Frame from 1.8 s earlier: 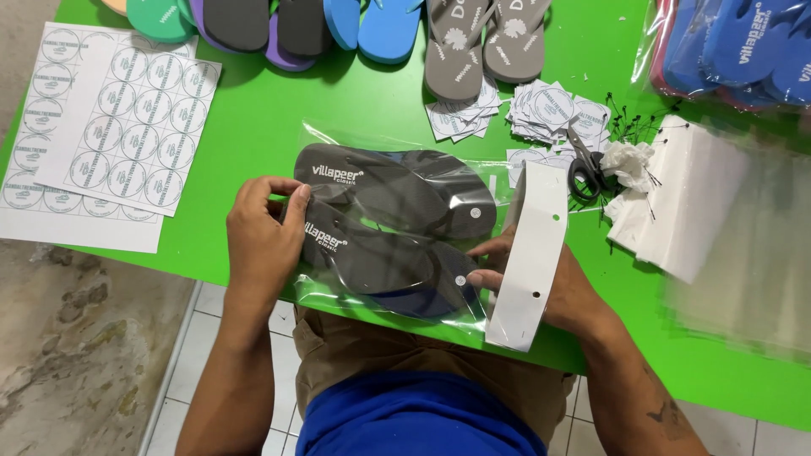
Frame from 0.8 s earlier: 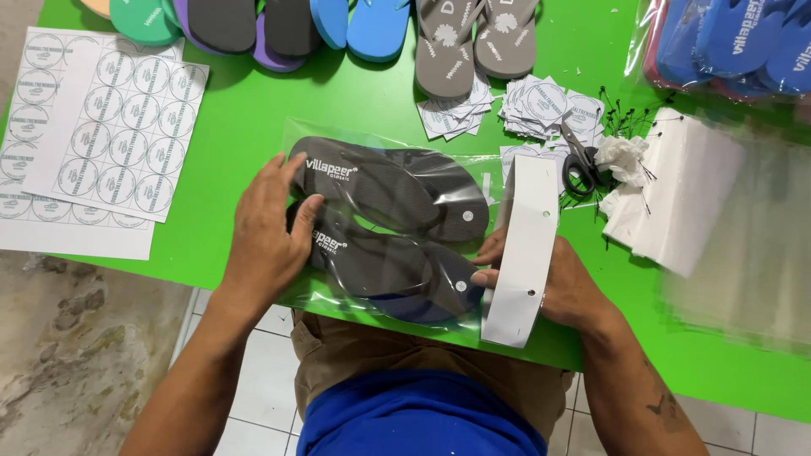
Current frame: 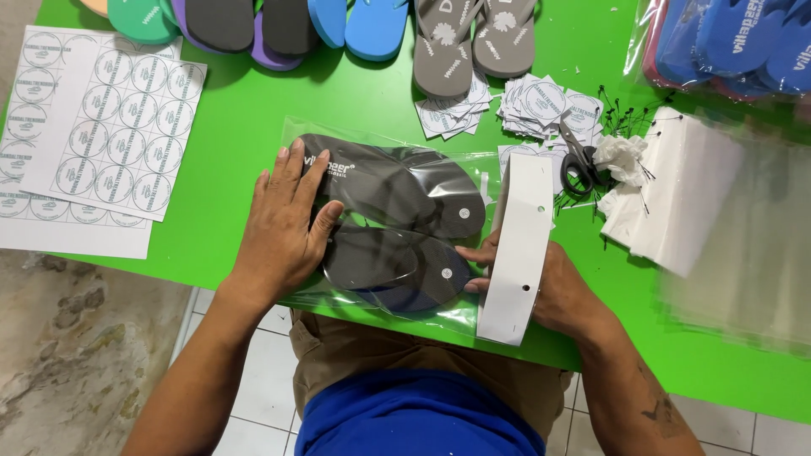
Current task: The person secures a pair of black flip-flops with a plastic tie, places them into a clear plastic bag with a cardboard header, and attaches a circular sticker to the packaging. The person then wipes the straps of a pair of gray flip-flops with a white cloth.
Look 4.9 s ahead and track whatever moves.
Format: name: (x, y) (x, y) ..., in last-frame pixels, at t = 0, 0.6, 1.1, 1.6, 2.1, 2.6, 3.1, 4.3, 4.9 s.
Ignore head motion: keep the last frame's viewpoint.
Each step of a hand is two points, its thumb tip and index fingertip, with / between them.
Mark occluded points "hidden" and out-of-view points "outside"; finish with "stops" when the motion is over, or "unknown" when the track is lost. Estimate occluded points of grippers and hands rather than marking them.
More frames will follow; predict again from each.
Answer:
label with round logo: hidden hidden hidden hidden hidden (543, 102) hidden (611, 259) (623, 269)
left hand: (343, 206)/(326, 156) (350, 214)/(329, 157) (351, 216)/(328, 161) (483, 142)/(484, 95) (552, 138)/(561, 87) (542, 92)/(546, 101) (637, 201)/(613, 208) (579, 265)/(575, 263) (580, 265)/(576, 230)
right hand: (474, 287)/(466, 249) (526, 246)/(531, 272) (562, 236)/(534, 272) (569, 277)/(554, 297) (567, 289)/(563, 304) (567, 288)/(564, 303) (590, 283)/(663, 263) (618, 281)/(605, 289) (633, 282)/(621, 294)

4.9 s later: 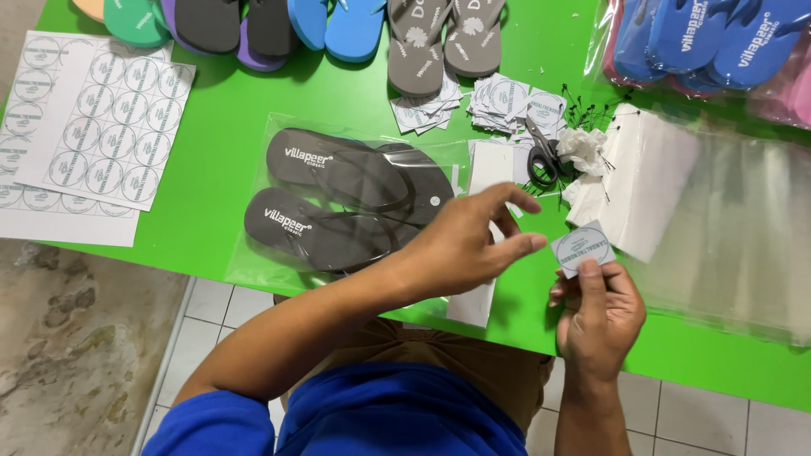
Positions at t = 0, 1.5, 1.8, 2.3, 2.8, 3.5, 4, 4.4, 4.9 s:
pair of black flip-flops: (348, 208) (348, 208) (348, 208) (382, 252) (423, 251) (459, 257) (466, 245) (471, 240) (464, 241)
clear plastic bag with white header: (370, 215) (374, 221) (384, 222) (401, 248) (435, 236) (465, 238) (471, 222) (476, 218) (468, 218)
label with round logo: (583, 250) (417, 231) (417, 231) (447, 245) (474, 210) (491, 199) (490, 184) (494, 188) (486, 188)
left hand: (532, 238)/(531, 209) (328, 212)/(302, 163) (332, 218)/(302, 169) (382, 164)/(351, 102) (453, 117)/(452, 154) (451, 114)/(446, 137) (440, 100)/(434, 123) (452, 103)/(454, 139) (432, 109)/(419, 150)
right hand: (592, 262)/(582, 275) (478, 232)/(489, 255) (501, 230)/(503, 252) (506, 229)/(503, 195) (561, 141)/(554, 121) (582, 130)/(584, 136) (547, 126)/(549, 164) (605, 116)/(558, 163) (579, 127)/(545, 160)

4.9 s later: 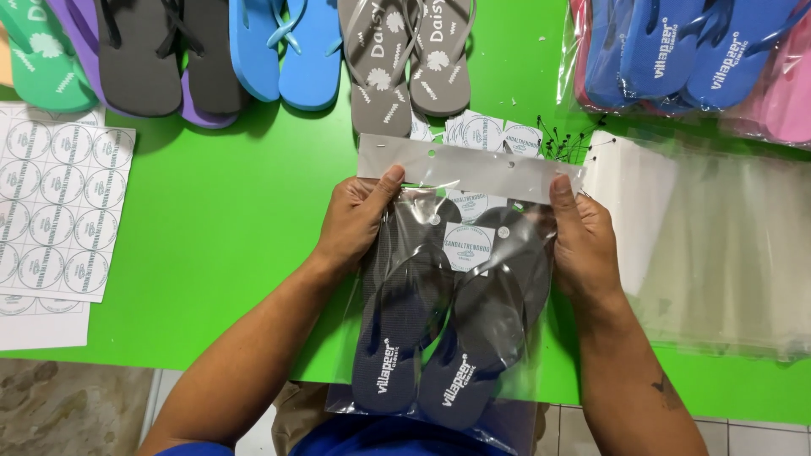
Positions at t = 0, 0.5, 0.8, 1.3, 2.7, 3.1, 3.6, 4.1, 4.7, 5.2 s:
pair of black flip-flops: (450, 307) (397, 254) (411, 233) (409, 231) (486, 332) (480, 329) (481, 328) (479, 329) (479, 333) (479, 335)
clear plastic bag with white header: (452, 289) (393, 238) (403, 210) (404, 211) (483, 307) (481, 304) (482, 303) (480, 305) stops
label with round logo: (468, 247) (404, 190) (402, 165) (405, 165) (500, 266) stops
gray Daisy flip-flop: (378, 53) (378, 53) (378, 53) (378, 53) (375, 46) (280, 23) stops
gray Daisy flip-flop: (441, 43) (441, 43) (441, 43) (441, 43) (441, 43) (441, 43) (441, 43) (433, 31) (353, 19) (364, 24)
left hand: (401, 167)/(392, 213) (325, 119)/(348, 145) (312, 120)/(342, 142) (299, 107)/(327, 132) (376, 110)/(351, 103) (283, 81)/(267, 75) (436, 81)/(382, 88) (451, 64)/(421, 81) (326, 51)/(301, 25) (341, 61)/(328, 57)
right hand: (559, 180)/(526, 211) (519, 228)/(465, 228) (462, 270)/(449, 237) (452, 272)/(453, 234) (567, 176)/(569, 215) (563, 175)/(567, 218) stops

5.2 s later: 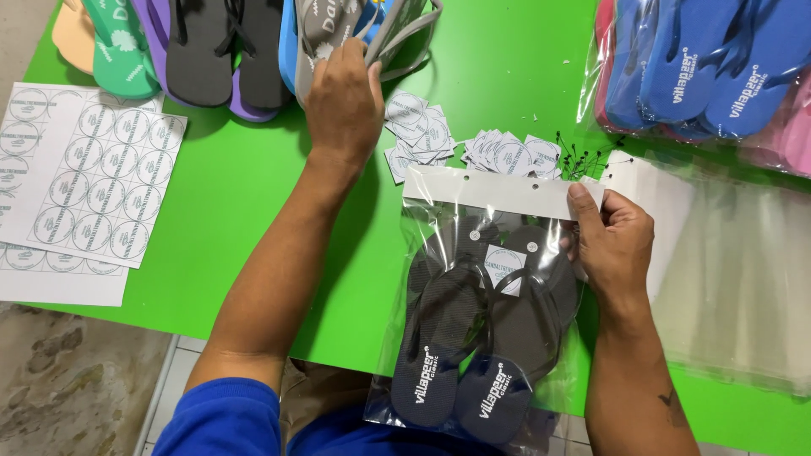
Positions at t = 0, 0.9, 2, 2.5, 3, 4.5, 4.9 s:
pair of black flip-flops: (484, 329) (484, 323) (440, 164) (509, 58) (520, 49) (517, 41) (517, 41)
clear plastic bag with white header: (484, 309) (487, 301) (431, 135) (509, 54) (522, 44) (519, 33) (519, 33)
label with round logo: (504, 269) (505, 270) (451, 96) outside (533, 5) outside outside
gray Daisy flip-flop: (327, 25) (251, 26) (247, 10) stops
gray Daisy flip-flop: (400, 35) (325, 30) stops
left hand: (376, 67)/(366, 62) (287, 54)/(251, 28) (354, 49)/(374, 62) (462, 104)/(426, 49) (487, 135)/(478, 67) (435, 194)/(416, 144) (437, 201)/(412, 152)
right hand: (572, 184)/(577, 223) (585, 184)/(579, 189) (509, 240)/(511, 209) (553, 131)/(572, 112) (556, 114)/(596, 80) (422, 254)/(433, 219) (455, 235)/(468, 255)

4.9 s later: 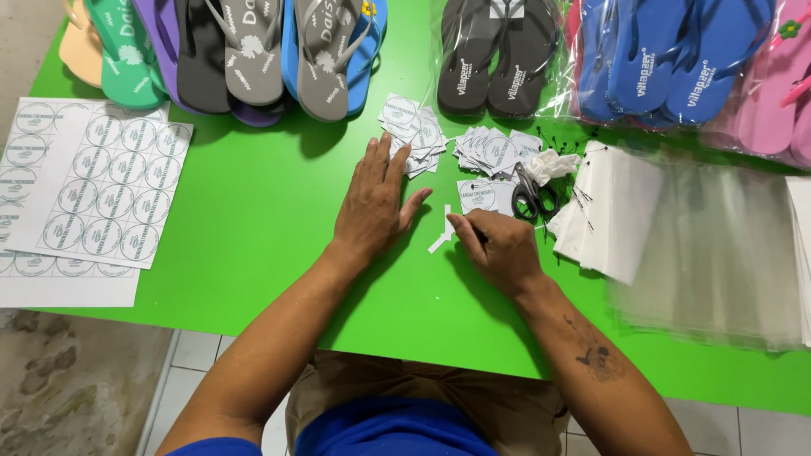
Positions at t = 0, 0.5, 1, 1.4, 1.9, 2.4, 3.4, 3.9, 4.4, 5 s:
gray Daisy flip-flop: (324, 44) (324, 44) (324, 44) (324, 44) (324, 44) (324, 44) (320, 32) (543, 125) (442, 189) (442, 192)
left hand: (433, 191)/(408, 147) (436, 175)/(405, 137) (437, 153)/(400, 115) (440, 158)/(401, 116) (407, 141)/(386, 105) (375, 130)/(365, 109) (313, 88)/(287, 79) (502, 229)/(488, 207) (437, 145)/(433, 158) (436, 150)/(434, 159)
right hand: (452, 221)/(464, 240) (457, 215)/(464, 236) (457, 217)/(465, 239) (451, 218)/(462, 240) (448, 222)/(460, 245) (583, 152)/(596, 150) (527, 173)/(534, 176) (537, 184)/(543, 165) (443, 232)/(443, 217) (496, 213)/(488, 195)

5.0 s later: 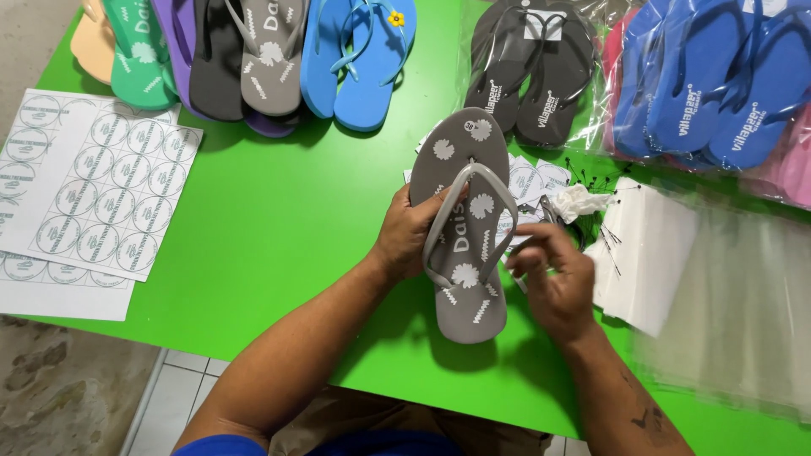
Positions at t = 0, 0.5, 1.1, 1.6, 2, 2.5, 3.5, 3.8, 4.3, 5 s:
gray Daisy flip-flop: (465, 224) (472, 247) (489, 243) (495, 242) (499, 248) (489, 244) (490, 251) (479, 238) (479, 229) (483, 235)
crumpled white cloth: (579, 201) (580, 204) (537, 239) (580, 225) (599, 223) (525, 204) (519, 196) (485, 170) (456, 207) (479, 199)
left hand: (464, 182)/(461, 190) (480, 204)/(475, 209) (491, 215)/(490, 220) (529, 244)/(515, 244) (532, 279)/(524, 254) (526, 278)/(517, 244) (514, 280)/(513, 254) (503, 259)/(500, 230) (492, 251)/(488, 224) (507, 263)/(502, 231)
right hand: (525, 255)/(514, 231) (569, 208)/(594, 208) (550, 233)/(532, 224) (589, 221)/(574, 209) (583, 220)/(600, 208) (502, 200)/(506, 194) (498, 182)/(532, 171) (485, 171)/(499, 165) (461, 210)/(458, 201) (490, 211)/(487, 194)

